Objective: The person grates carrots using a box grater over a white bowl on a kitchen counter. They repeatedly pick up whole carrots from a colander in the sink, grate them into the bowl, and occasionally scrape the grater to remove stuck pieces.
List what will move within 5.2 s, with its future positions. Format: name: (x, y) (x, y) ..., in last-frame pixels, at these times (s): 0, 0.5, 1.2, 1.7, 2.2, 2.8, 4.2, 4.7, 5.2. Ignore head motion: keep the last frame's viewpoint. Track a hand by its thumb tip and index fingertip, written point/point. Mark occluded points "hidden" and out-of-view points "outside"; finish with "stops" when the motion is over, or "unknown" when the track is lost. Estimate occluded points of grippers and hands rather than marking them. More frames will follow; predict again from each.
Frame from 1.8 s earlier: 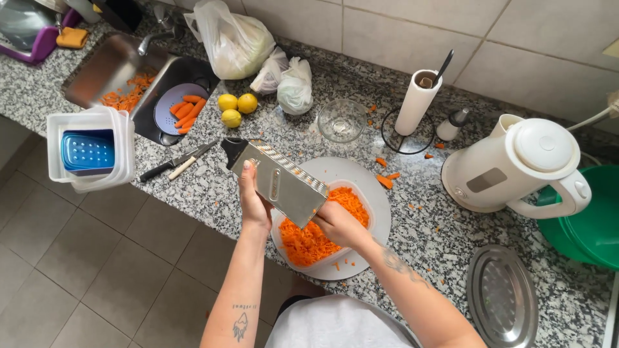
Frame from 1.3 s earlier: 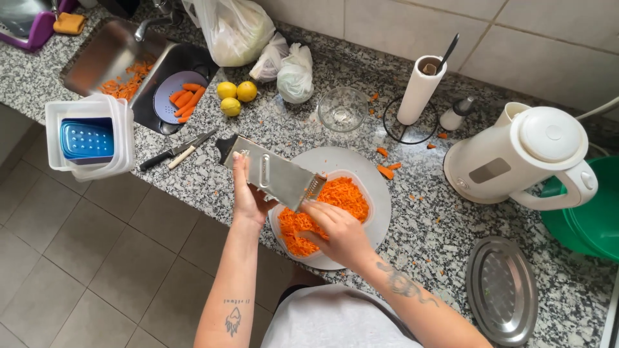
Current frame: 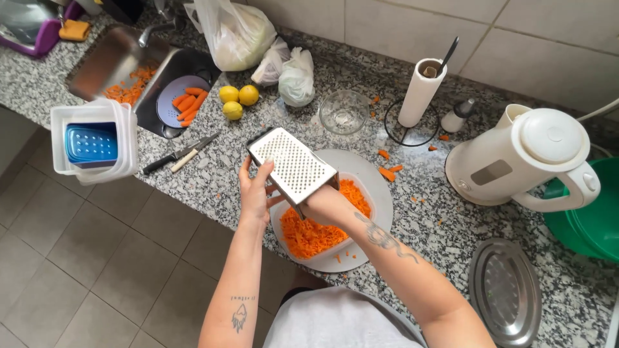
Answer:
metal box grater with black handle: (292, 167) (275, 159) (239, 202) (286, 204) (262, 204) (127, 188) (314, 209) (309, 225) (293, 223)
peeled carrot piece: (191, 116) (191, 116) (191, 116) (191, 116) (191, 116) (191, 116) (386, 184) (338, 213) (322, 214)
left hand: (272, 160)/(249, 161) (256, 157)/(222, 154) (228, 216)/(176, 205) (279, 230)/(256, 187) (254, 232)/(235, 197) (106, 200)/(119, 188) (296, 233)/(300, 181) (323, 248)/(299, 232) (297, 242)/(279, 234)
right hand: (301, 208)/(300, 205) (339, 234)/(323, 221) (356, 219)/(330, 209) (352, 218)/(352, 205) (359, 208)/(353, 188) (191, 113)/(187, 110) (380, 189)/(391, 174) (337, 217)/(341, 206) (315, 210)/(329, 214)

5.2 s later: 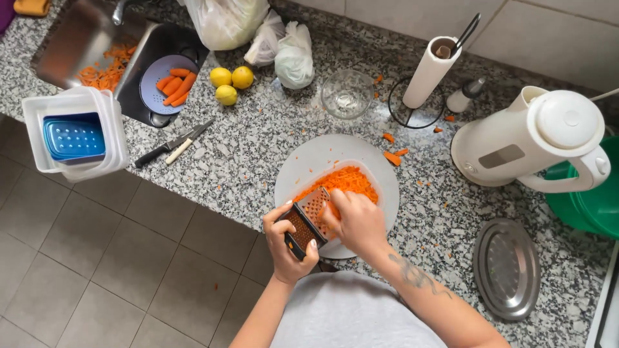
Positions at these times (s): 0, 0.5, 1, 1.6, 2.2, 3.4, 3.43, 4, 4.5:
peeled carrot piece: (334, 210) (335, 202) (338, 199) (338, 194) (336, 198) (329, 209) (329, 207) stops

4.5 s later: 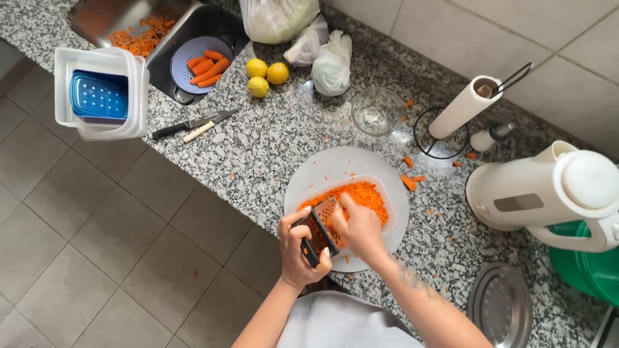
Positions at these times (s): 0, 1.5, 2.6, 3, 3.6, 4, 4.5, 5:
metal box grater with black handle: (319, 231) (326, 223) (325, 220) (327, 224) (326, 224) (327, 217) (326, 226) (329, 224)
left hand: (328, 249)/(308, 241) (332, 242)/(315, 231) (329, 238)/(317, 226) stops
right hand: (337, 207)/(344, 210) (342, 203)/(343, 201) (342, 203)/(341, 205) (342, 201)/(343, 205) (340, 200)/(340, 201) (339, 206)/(336, 202) (337, 197)/(334, 199) (339, 200)/(339, 205)

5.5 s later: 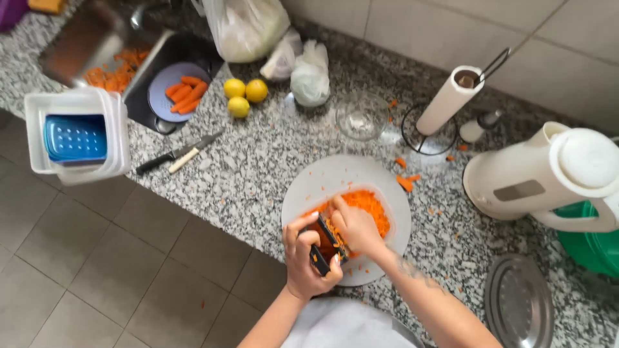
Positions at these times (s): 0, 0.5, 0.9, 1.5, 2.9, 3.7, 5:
right hand: (333, 210)/(334, 212) (332, 207)/(334, 208) (337, 205)/(348, 216) stops

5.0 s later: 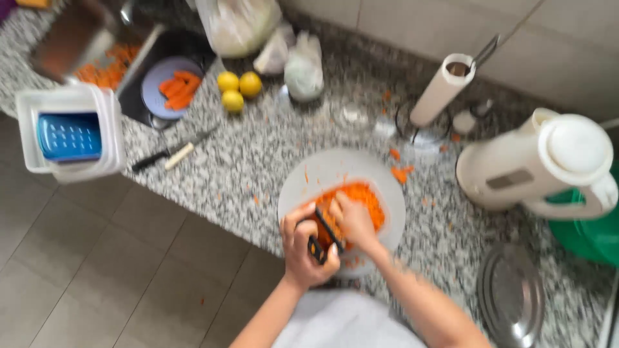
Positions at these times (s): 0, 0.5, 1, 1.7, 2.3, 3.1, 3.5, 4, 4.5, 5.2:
right hand: (332, 200)/(345, 211) (335, 212)/(342, 212) (342, 214)/(343, 204) (340, 214)/(349, 220) (338, 211)/(346, 218) stops

